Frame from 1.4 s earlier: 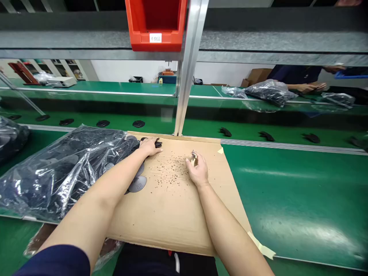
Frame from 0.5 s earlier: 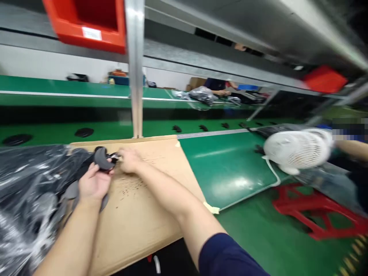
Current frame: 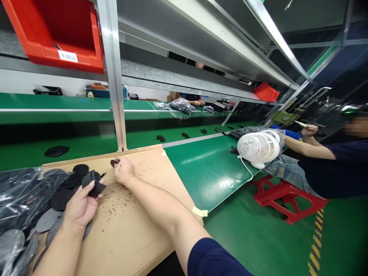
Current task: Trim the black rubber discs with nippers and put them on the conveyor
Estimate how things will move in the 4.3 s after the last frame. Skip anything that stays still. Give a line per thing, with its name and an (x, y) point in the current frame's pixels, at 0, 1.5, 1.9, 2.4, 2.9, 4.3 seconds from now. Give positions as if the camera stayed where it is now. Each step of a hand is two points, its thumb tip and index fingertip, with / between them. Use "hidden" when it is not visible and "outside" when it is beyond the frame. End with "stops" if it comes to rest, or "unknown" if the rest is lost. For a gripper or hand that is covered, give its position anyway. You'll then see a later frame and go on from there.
nippers with cream handles: (117, 162) (134, 177) (132, 179) (134, 179) (129, 188) (125, 184)
notched black rubber disc: (94, 184) (112, 185) (113, 185) (115, 187) (115, 185) (109, 185)
small black rubber disc: (114, 163) (123, 179) (122, 181) hidden hidden hidden
left hand: (98, 183)/(96, 175) (115, 182)/(118, 177) (119, 185)/(119, 178) (120, 185)/(117, 179) (115, 183)/(116, 180) (110, 180)/(108, 181)
right hand: (115, 166)/(114, 162) (125, 181)/(127, 177) (121, 183)/(123, 180) (121, 183)/(127, 184) (121, 189)/(117, 186) (127, 188)/(121, 181)

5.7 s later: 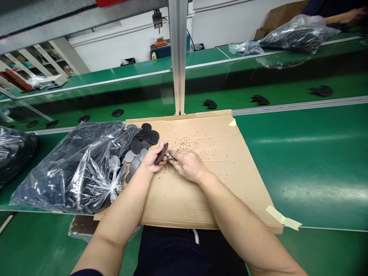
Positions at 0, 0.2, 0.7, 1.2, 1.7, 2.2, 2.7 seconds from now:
nippers with cream handles: (171, 157) (170, 157) (171, 158) (189, 149) (191, 144) (189, 142) hidden
notched black rubber disc: (162, 154) (162, 154) (162, 155) (155, 151) (164, 145) (161, 143) (164, 129)
left hand: (166, 142)/(166, 145) (166, 142)/(165, 145) (167, 143)/(164, 147) (157, 143)/(161, 143) (162, 143)/(161, 137) (159, 137)/(158, 136) (163, 127)/(160, 123)
right hand: (171, 160)/(167, 154) (171, 161)/(167, 154) (175, 161)/(171, 157) (179, 144)/(178, 141) (189, 139)/(184, 137) (187, 139)/(182, 138) unknown

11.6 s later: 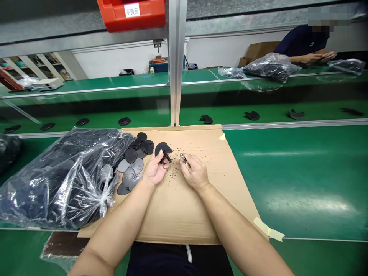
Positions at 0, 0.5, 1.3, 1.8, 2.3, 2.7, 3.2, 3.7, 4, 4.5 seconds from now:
nippers with cream handles: (184, 159) (174, 163) (171, 165) (173, 168) (187, 145) (145, 145) (146, 140) (151, 131) (178, 134) (187, 155)
notched black rubber disc: (163, 150) (163, 159) (164, 161) (165, 163) (177, 156) (177, 158) (176, 162) (176, 158) (172, 153) (168, 154)
small black rubber disc: hidden hidden hidden hidden (149, 148) (149, 148) (147, 140) (153, 133) (176, 133) (176, 156)
left hand: (165, 152)/(162, 151) (167, 154)/(167, 152) (169, 155)/(168, 152) (170, 156)/(169, 154) (172, 155)/(171, 152) unknown
right hand: (182, 160)/(180, 155) (176, 167)/(173, 160) (175, 170)/(171, 162) (177, 172)/(172, 164) (179, 148)/(178, 140) (147, 153)/(146, 147) (148, 144)/(146, 142) (150, 136)/(148, 133) (171, 139)/(172, 137) (180, 155)/(181, 151)

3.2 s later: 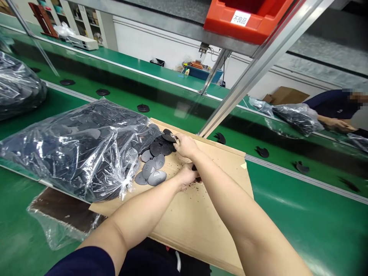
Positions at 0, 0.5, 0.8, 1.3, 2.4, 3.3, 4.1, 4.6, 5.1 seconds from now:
nippers with cream handles: (175, 140) (183, 132) (218, 150) (215, 171) (216, 175) (210, 179) (224, 173) (225, 174) (217, 170)
notched black rubber disc: (196, 172) (198, 169) (193, 161) (186, 160) (187, 165) (186, 164) (173, 115) (166, 115) (166, 115)
small black rubber disc: (169, 138) (177, 134) (206, 144) (196, 165) (198, 167) hidden hidden hidden hidden
notched black rubber disc: (220, 138) (220, 138) (220, 138) (220, 138) (220, 138) (220, 138) (220, 138) (220, 138) (202, 116)
left hand: (207, 172)/(206, 169) (206, 169)/(205, 169) (196, 156)/(198, 161) (204, 165)/(198, 156) (206, 172)/(202, 165) (201, 164)/(200, 166) (190, 120)/(190, 113) (210, 128)/(207, 122) (202, 116)/(199, 113)
right hand: (176, 144)/(173, 140) (180, 137)/(179, 133) (207, 151)/(209, 149) (208, 169)/(208, 165) (204, 170)/(206, 173) (204, 173)/(199, 169) (220, 167)/(220, 165) (221, 168)/(223, 165) (214, 164)/(214, 163)

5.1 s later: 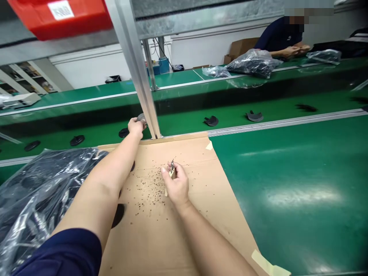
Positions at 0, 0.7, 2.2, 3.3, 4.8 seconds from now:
nippers with cream handles: (171, 171) (150, 183) (160, 177) (150, 192) (112, 174)
notched black rubber disc: (141, 120) (117, 187) (123, 183) (129, 193) hidden
left hand: (146, 118)/(142, 117) (132, 174)/(132, 175) (133, 174)/(134, 173) (141, 177)/(142, 174) unknown
right hand: (163, 168)/(168, 164) (148, 189)/(147, 174) (157, 182)/(154, 170) (153, 198)/(144, 196) (109, 181)/(112, 176)

